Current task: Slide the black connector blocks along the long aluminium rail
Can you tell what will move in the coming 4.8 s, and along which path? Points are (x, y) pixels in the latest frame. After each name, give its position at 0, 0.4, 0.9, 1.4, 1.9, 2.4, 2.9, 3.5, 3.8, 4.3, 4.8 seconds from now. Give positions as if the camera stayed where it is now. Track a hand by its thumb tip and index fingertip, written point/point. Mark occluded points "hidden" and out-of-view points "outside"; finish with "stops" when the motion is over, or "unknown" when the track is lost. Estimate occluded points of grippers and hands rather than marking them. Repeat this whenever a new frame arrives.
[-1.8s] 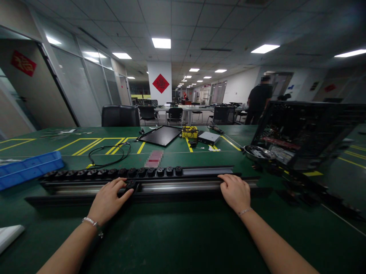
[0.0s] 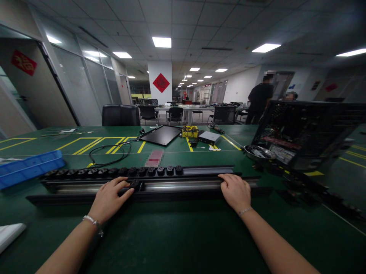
black connector block: (135, 185) (135, 185) (136, 185) (137, 185) (137, 185) (139, 184) (140, 185) (142, 185) (142, 185) stops
left hand: (132, 190)/(130, 188) (132, 189)/(130, 188) (135, 191)/(131, 191) (135, 190)/(132, 189) (136, 190)/(133, 189) (138, 191)/(134, 189) (139, 195)/(136, 189) (139, 195)/(138, 188) (139, 195)/(139, 188) stops

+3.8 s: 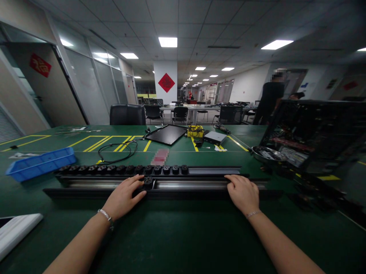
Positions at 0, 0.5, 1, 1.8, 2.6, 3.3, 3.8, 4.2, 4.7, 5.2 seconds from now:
black connector block: (148, 183) (149, 183) (150, 183) (151, 183) (153, 183) (154, 183) (155, 183) stops
left hand: (145, 193)/(145, 186) (145, 193)/(146, 185) (146, 194)/(146, 184) (148, 198)/(148, 186) (149, 197)/(149, 185) (149, 198)/(151, 184) stops

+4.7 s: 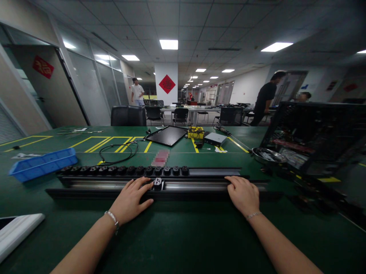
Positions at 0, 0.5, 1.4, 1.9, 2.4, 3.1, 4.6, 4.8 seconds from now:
black connector block: (158, 184) (158, 184) (159, 184) (159, 184) (159, 184) (162, 184) (165, 184) (166, 184)

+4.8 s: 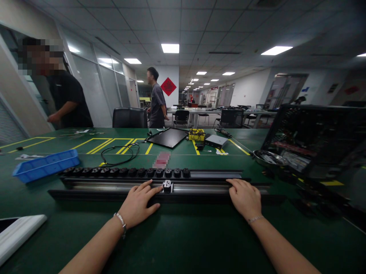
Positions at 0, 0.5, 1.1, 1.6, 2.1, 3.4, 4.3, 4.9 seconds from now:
black connector block: (167, 186) (168, 187) (169, 186) (170, 187) (169, 187) (175, 187) (177, 186) (178, 186)
right hand: (235, 187)/(227, 181) (235, 187)/(227, 181) (231, 187)/(225, 179) (189, 196)/(183, 185) (168, 191)/(167, 183) (174, 187)/(172, 186) (175, 187)/(174, 184) (177, 187)/(175, 183)

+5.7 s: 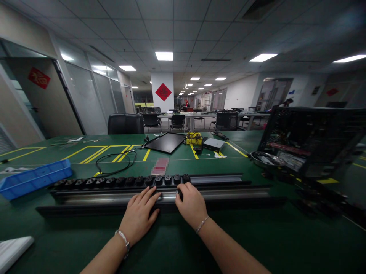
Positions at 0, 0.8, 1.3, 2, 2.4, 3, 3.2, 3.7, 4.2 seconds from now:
black connector block: (181, 193) (182, 192) (183, 192) (184, 192) (186, 192) (188, 192) stops
left hand: (155, 208)/(161, 194) (155, 208)/(161, 194) (155, 208)/(161, 195) (155, 208)/(161, 195) (157, 205)/(156, 189) stops
right hand: (179, 194)/(177, 190) (180, 193)/(179, 189) (181, 193)/(181, 191) (183, 193)/(182, 191) (182, 193)/(183, 191) (184, 192)/(185, 189) (184, 192)/(185, 189) stops

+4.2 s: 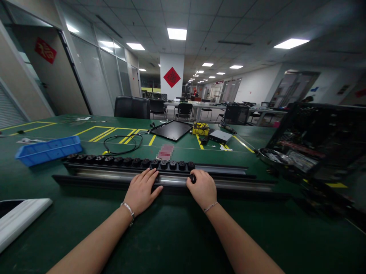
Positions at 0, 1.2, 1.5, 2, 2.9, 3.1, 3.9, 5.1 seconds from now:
black connector block: (194, 178) (197, 177) (198, 177) (199, 177) (200, 177) (201, 177) (202, 177) (209, 177)
right hand: (191, 178)/(191, 176) (193, 178)/(197, 177) (194, 178)/(197, 177) (195, 178)/(198, 177) (196, 178)/(200, 178) (196, 178)/(201, 178) (197, 178)/(202, 176) (203, 179)/(210, 177)

